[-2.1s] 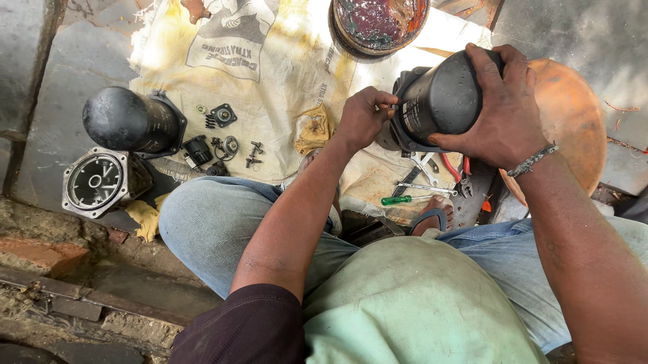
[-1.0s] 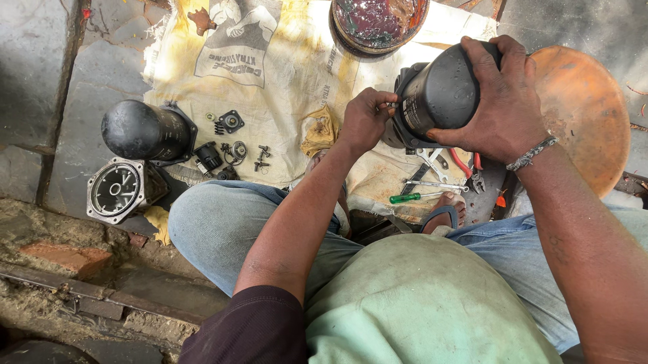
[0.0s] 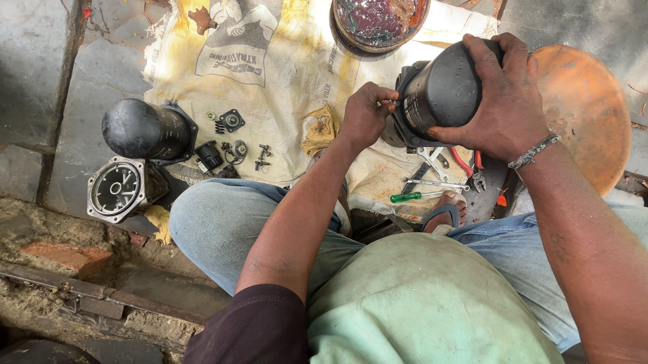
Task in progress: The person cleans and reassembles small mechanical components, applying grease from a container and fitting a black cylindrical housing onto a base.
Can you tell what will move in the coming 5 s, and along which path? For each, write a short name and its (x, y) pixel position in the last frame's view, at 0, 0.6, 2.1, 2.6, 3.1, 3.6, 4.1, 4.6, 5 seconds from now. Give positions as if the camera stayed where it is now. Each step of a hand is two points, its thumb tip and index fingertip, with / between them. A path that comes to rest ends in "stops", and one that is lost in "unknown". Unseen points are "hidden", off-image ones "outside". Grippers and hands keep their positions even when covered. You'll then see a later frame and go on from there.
black domed cylindrical housing: (443, 95) (444, 95) (445, 96) (447, 95) (446, 101) (457, 93) stops
small metal bolt: (392, 102) (394, 102) (390, 102) (392, 98) (407, 99) (422, 150) stops
left hand: (390, 104)/(394, 98) (398, 112)/(391, 100) (393, 115)/(394, 99) (399, 111)/(394, 99) (405, 111)/(411, 94) (412, 155)/(415, 138) (415, 155)/(426, 135) (415, 148)/(416, 138) (420, 143)/(407, 149)
right hand: (438, 136)/(468, 40) (438, 135)/(469, 41) (437, 136)/(468, 41) (436, 136)/(469, 41) (425, 145)/(466, 55) (429, 170)/(436, 155) (440, 165)/(441, 155) stops

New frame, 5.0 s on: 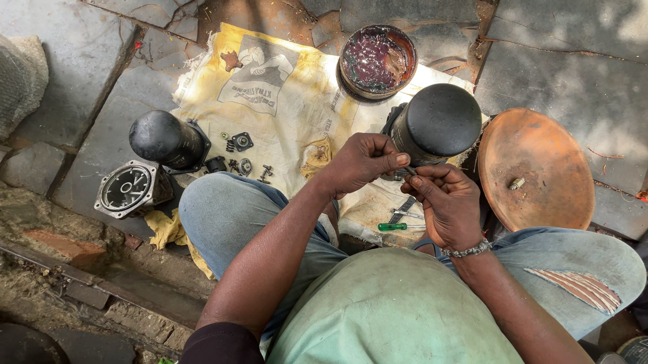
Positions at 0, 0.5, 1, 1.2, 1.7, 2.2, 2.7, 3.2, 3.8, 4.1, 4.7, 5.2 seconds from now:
black domed cylindrical housing: (436, 125) (436, 125) (436, 125) (436, 125) (436, 125) (436, 125) (436, 125) (436, 125) (436, 125) (436, 125) (436, 125) (457, 120)
small metal bolt: (408, 171) (407, 170) (409, 170) (412, 170) (412, 165) (412, 167) (415, 169) (416, 168) (405, 173) (377, 125) (390, 130) (401, 127)
left hand: (405, 158)/(395, 165) (409, 154)/(390, 175) (411, 156)/(392, 176) (410, 163)/(398, 173) (407, 169)/(417, 153) (406, 168)/(413, 157) (406, 167)/(413, 156) (410, 166)/(411, 162) (403, 164)/(400, 167) (376, 126)/(376, 120) (391, 131)/(390, 125) (405, 134)/(405, 120)
right hand: (419, 181)/(420, 171) (418, 181)/(419, 172) (420, 177)/(419, 172) (425, 173)/(422, 171) (423, 175)/(423, 169) (420, 179)/(425, 171) (415, 183)/(425, 169) (422, 179)/(426, 168) (404, 183)/(411, 178) (404, 186)/(406, 184) (408, 170)/(408, 165) (408, 120)/(405, 117)

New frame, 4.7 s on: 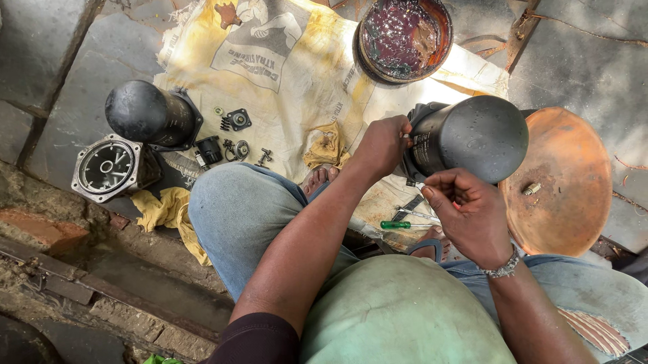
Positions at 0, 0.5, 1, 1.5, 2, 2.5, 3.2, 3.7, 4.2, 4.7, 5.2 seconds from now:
black domed cylindrical housing: (468, 141) (483, 140) (482, 135) (483, 137) (484, 135) (482, 133) (477, 133) stops
small metal bolt: (406, 135) (417, 133) (423, 128) hidden hidden hidden hidden hidden hidden hidden hidden
left hand: (407, 138)/(407, 131) (420, 141)/(423, 126) (417, 148)/(417, 142) (417, 151)/(420, 144) (418, 155)/(421, 146) stops
right hand: (426, 191)/(427, 185) (433, 132)/(428, 128) (435, 123)/(425, 121) (446, 132)/(445, 122) (445, 128)/(450, 118) (437, 130)/(450, 117) (438, 125)/(448, 117) (438, 127)/(450, 114) (438, 135)/(428, 117) (440, 120)/(443, 114) (439, 117)/(440, 114)

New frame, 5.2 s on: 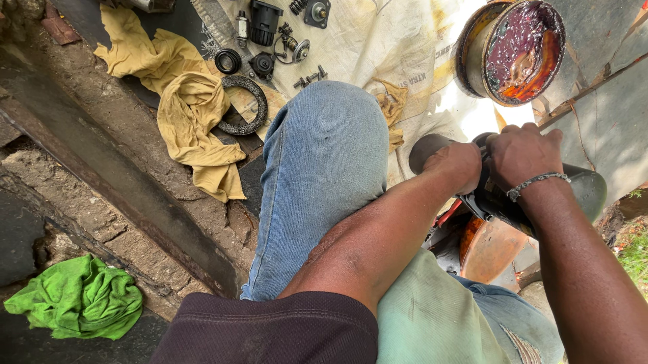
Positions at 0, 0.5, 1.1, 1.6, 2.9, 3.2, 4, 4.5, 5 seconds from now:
black domed cylindrical housing: (531, 191) (531, 191) (530, 191) (526, 187) (564, 176) (564, 176) (558, 170) (549, 180) (542, 182)
silver open-ended wrench: hidden hidden hidden hidden (404, 216) (392, 209) (409, 183) (420, 160) (418, 169)
left hand: (460, 179)/(463, 172) (462, 177)/(463, 171) (460, 177)/(461, 171) (470, 147)/(461, 165) (471, 147)/(474, 137) (455, 145)/(462, 134) (559, 164)/(552, 132) (537, 193)/(571, 148) (537, 198)/(560, 150)
right hand: (497, 153)/(495, 150) (500, 157)/(501, 160) (500, 153)/(501, 163) (494, 146)/(496, 156) (426, 245)/(426, 246) (402, 210)/(405, 206) (393, 193)/(387, 194) (405, 163)/(399, 159) (392, 148)/(386, 143)

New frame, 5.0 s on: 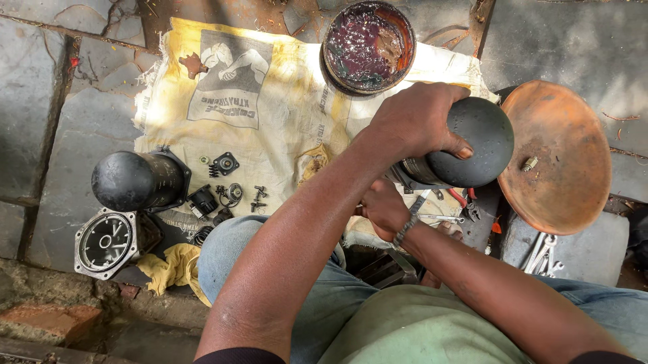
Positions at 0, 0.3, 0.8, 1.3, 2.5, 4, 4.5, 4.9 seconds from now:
right hand: (352, 189)/(347, 187) (384, 183)/(376, 190) (383, 189)/(377, 198) (390, 183)/(381, 193) (379, 188)/(373, 198) (378, 182)/(371, 194) (379, 188)/(372, 199) (378, 180)/(369, 187)

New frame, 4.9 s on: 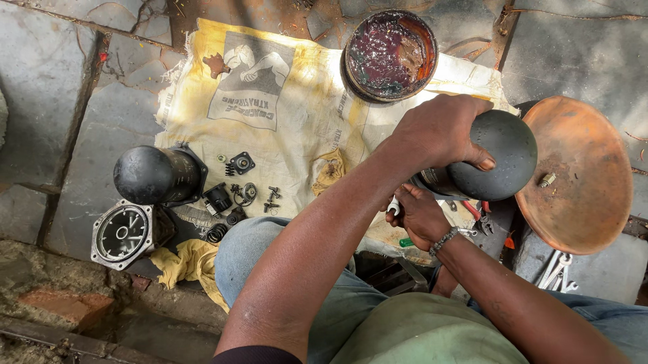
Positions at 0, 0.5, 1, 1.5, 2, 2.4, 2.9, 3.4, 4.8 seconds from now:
silver open-ended wrench: (395, 204) (394, 202) (393, 201) (403, 201) (382, 207) (399, 199) (401, 200) hidden (401, 200)
left hand: (486, 174)/(483, 106) (484, 175)/(479, 113) (485, 174)/(484, 108) (486, 178)/(482, 111) (485, 175)/(481, 113) (484, 175)/(480, 112) (484, 174)/(479, 108) (483, 174)/(480, 121) (483, 174)/(479, 113)
right hand: (394, 188)/(385, 195) (364, 161)/(360, 164) (394, 195)/(386, 203) (400, 198)/(392, 211) (383, 196)/(375, 201) (398, 193)/(389, 204) (397, 203)/(389, 215) (373, 190)/(366, 189) (398, 196)/(389, 210)

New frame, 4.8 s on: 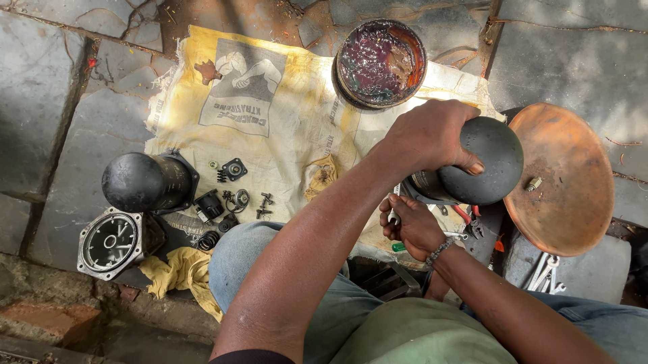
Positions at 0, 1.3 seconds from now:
silver open-ended wrench: (395, 202) (385, 218)
left hand: (476, 177)/(471, 117) (513, 169)/(466, 134)
right hand: (392, 199)/(383, 212) (388, 192)/(378, 193)

